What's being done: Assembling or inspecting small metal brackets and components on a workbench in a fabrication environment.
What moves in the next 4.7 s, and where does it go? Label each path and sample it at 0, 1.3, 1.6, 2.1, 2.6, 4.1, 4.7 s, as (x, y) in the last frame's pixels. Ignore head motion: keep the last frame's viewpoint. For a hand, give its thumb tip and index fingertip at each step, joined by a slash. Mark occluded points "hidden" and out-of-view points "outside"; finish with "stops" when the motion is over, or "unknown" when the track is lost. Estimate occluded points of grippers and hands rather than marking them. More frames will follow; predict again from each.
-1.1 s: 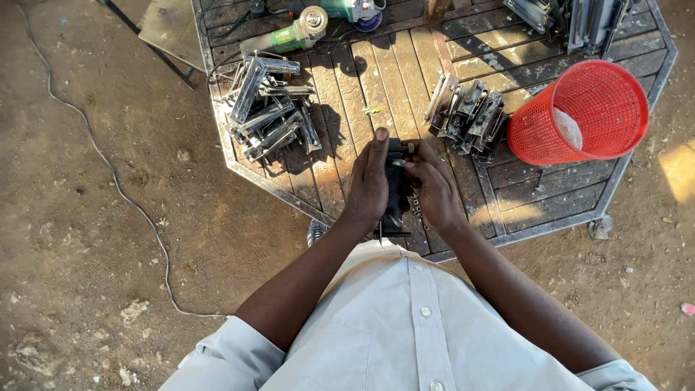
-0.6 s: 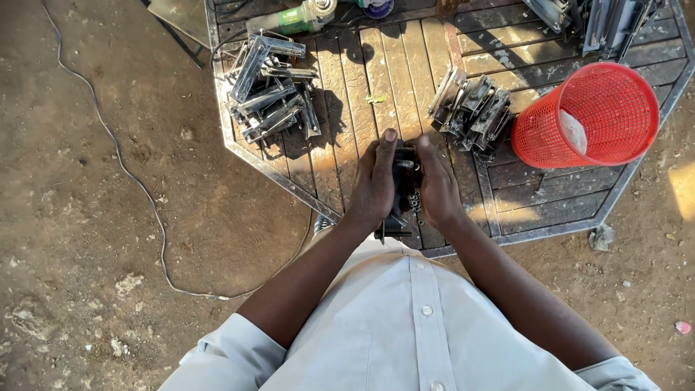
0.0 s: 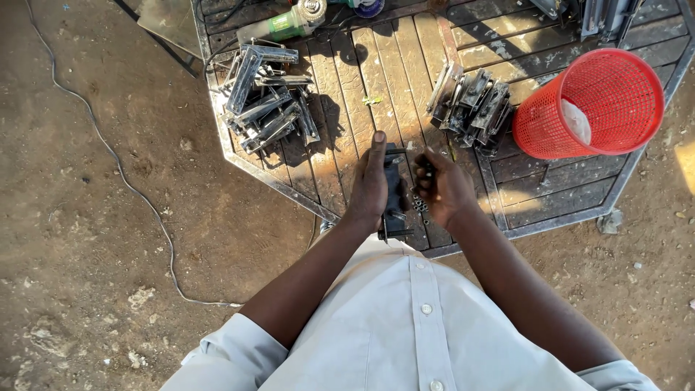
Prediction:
dark metal bracket with bolts: (393, 193) (352, 201) (315, 163) (287, 131) (281, 137) stops
dark metal bracket with bolts: (488, 111) (488, 111) (488, 111) (488, 111) (488, 102) (379, 148) (365, 147)
left hand: (378, 130)/(380, 145) (349, 147)/(363, 173) (334, 148)/(316, 147) (298, 139)/(281, 106) (304, 148)/(287, 132) (345, 85)/(380, 104) (347, 104)/(368, 124)
right hand: (432, 148)/(414, 159) (427, 182)/(448, 173) (418, 180)/(441, 170) (423, 150)/(447, 142) (454, 80)/(473, 87) (365, 126)/(366, 135) (395, 130)/(385, 143)

